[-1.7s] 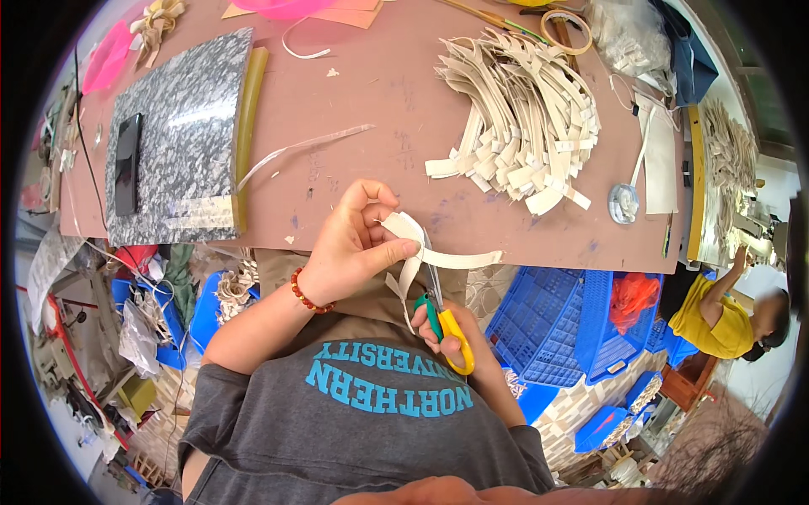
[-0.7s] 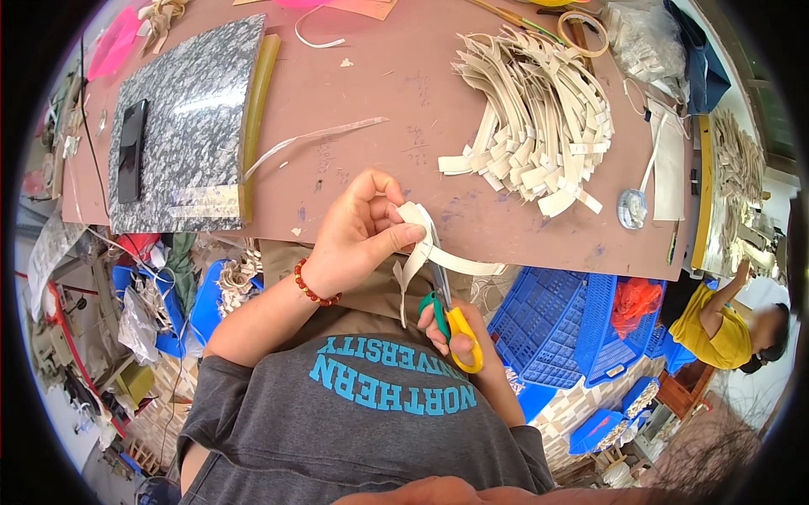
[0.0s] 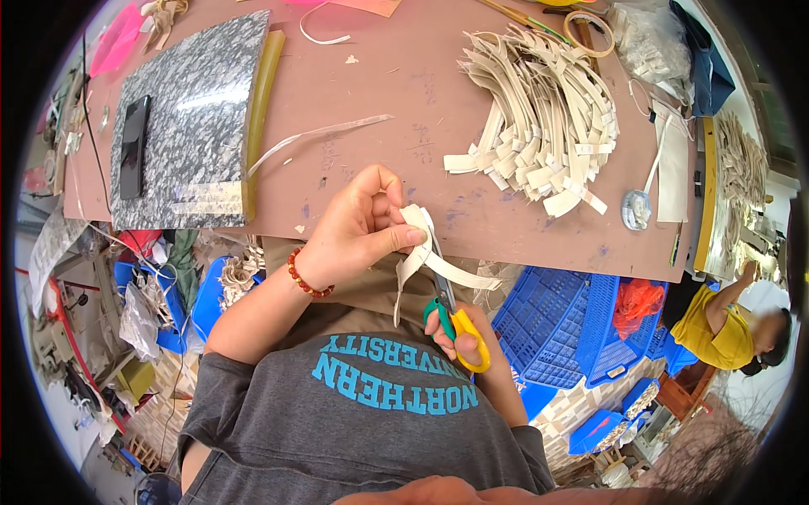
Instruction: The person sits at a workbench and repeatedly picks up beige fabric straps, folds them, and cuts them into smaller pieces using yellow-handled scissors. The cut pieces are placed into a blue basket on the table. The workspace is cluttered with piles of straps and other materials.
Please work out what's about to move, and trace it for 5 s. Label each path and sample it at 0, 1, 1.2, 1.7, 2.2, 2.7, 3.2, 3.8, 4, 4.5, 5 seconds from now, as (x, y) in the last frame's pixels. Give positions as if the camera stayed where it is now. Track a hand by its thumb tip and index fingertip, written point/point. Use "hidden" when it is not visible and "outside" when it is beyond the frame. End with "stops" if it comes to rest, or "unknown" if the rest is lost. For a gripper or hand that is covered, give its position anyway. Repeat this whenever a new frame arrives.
yellow and green handled scissors: (449, 307) (444, 276) (428, 277) (368, 282) (257, 289) (266, 313) (333, 273) (416, 264) (438, 271) (482, 274) (455, 309)
beige branched strap with buckle: (423, 251) (369, 216) (276, 220) (233, 237) (277, 284) (273, 312) (294, 287) (299, 273) (311, 261) (329, 190) (339, 77)
left hand: (418, 233)/(397, 203) (335, 222)/(340, 188) (236, 252)/(242, 242) (192, 295)/(195, 293) (249, 392)/(239, 381) (241, 359)/(260, 346) (253, 334)/(270, 319) (262, 296)/(275, 286) (277, 277)/(288, 270) (298, 209)/(302, 192) (411, 104)/(426, 82)
right hand: (453, 337)/(438, 336) (437, 268)/(419, 277) (363, 247)/(362, 248) (295, 249)/(300, 221) (236, 328)/(229, 278) (256, 338)/(257, 327) (296, 305)/(304, 282) (384, 284)/(388, 274) (401, 291)/(408, 281) (442, 284)/(459, 275) (428, 316)/(441, 300)

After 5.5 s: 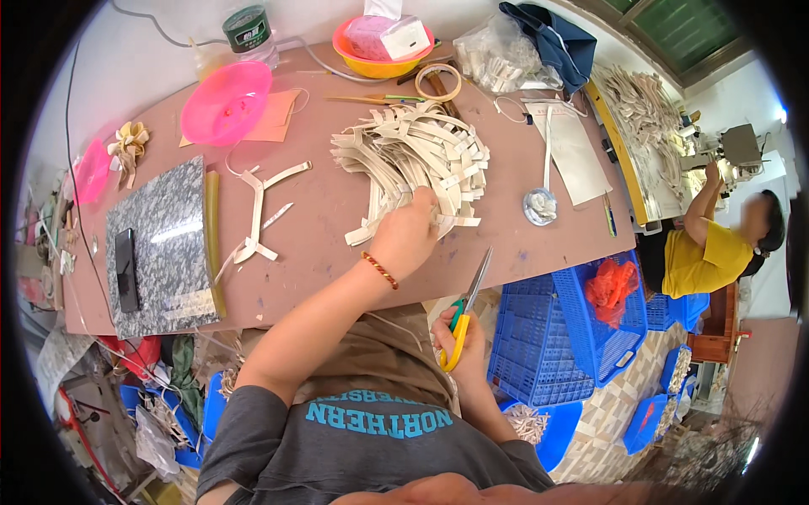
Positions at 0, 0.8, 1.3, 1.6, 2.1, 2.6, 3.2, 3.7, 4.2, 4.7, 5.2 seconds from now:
yellow and green handled scissors: (464, 311) (475, 299) (438, 304) (426, 310) (392, 303) (392, 297) (398, 308) (399, 311) (460, 295) (412, 344) (377, 349)
beige branched strap with buckle: (258, 212) (258, 212) (258, 212) (257, 195) (265, 232) (296, 304) (294, 323) (294, 326) (252, 215) (258, 231) (258, 231)
beige branched strap with cross tab: hidden (416, 176) (342, 255) (322, 252) (322, 252) (322, 252) (322, 252) (322, 252) (322, 252) (334, 255) (284, 274)
left hand: (443, 229)/(428, 203) (448, 221)/(431, 196) (366, 296)/(370, 276) (271, 210)/(267, 205) (266, 242)/(266, 230) (298, 314)/(301, 308) (301, 334)/(308, 325) (304, 339)/(308, 329) (263, 226)/(256, 207) (359, 293)/(354, 274) (333, 288)/(331, 276)
right hand: (436, 322)/(446, 316) (443, 309)/(452, 304) (411, 323)/(419, 314) (398, 330)/(407, 320) (370, 329)/(402, 302) (398, 316)/(416, 280) (408, 320)/(424, 292) (409, 326)/(426, 297) (431, 315)/(445, 297) (402, 374)/(396, 357) (395, 380)/(364, 365)

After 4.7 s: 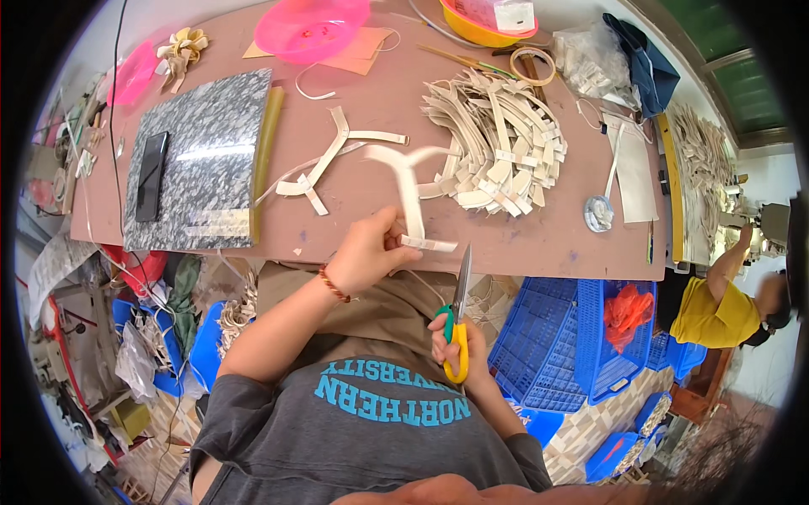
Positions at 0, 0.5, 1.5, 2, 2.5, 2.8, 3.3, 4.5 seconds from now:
yellow and green handled scissors: (456, 316) (425, 313) (432, 316) (434, 320) (429, 329) (431, 327) (429, 328) (440, 330)
beige branched strap with cross tab: (411, 202) (367, 207) (372, 215) (374, 218) (353, 232) (341, 239) (337, 242) (371, 218)
left hand: (416, 250)/(414, 228) (401, 237)/(400, 224) (405, 256)/(404, 240) (392, 245)/(403, 240) (381, 262)/(404, 243) (385, 261)/(386, 264) (387, 270)/(382, 279) (394, 259)/(394, 230)
right hand: (441, 344)/(434, 325) (444, 350)/(401, 326) (437, 348)/(411, 342) (436, 347)/(419, 345) (428, 354)/(417, 355) (428, 358)/(418, 357) (430, 358)/(420, 354) (425, 358)/(429, 348)

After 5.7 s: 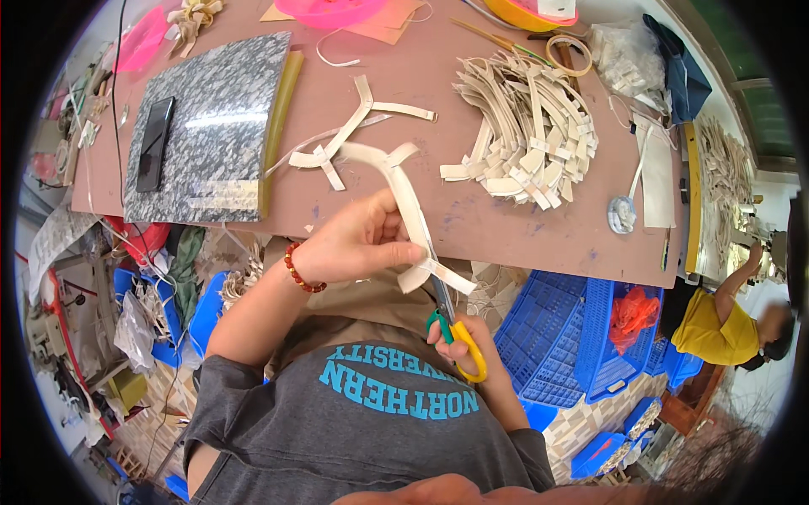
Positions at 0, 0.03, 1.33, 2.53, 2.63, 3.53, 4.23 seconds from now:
yellow and green handled scissors: (450, 317) (451, 317) (442, 309) (441, 310) (441, 310) (441, 302) (461, 318)
beige branched strap with cross tab: (410, 206) (412, 207) (420, 220) (426, 243) (426, 243) (424, 255) (428, 245)
left hand: (421, 253)/(427, 218) (424, 248)/(429, 216) (423, 241)/(429, 218) (421, 241)/(424, 228) (422, 241)/(423, 228) (418, 232)/(424, 209) (424, 222)/(431, 197)
right hand: (444, 344)/(434, 343) (443, 342)/(434, 342) (431, 333)/(423, 325) (437, 316)/(419, 323) (427, 325)/(421, 326) (424, 332)/(427, 321) (448, 313)/(435, 300)

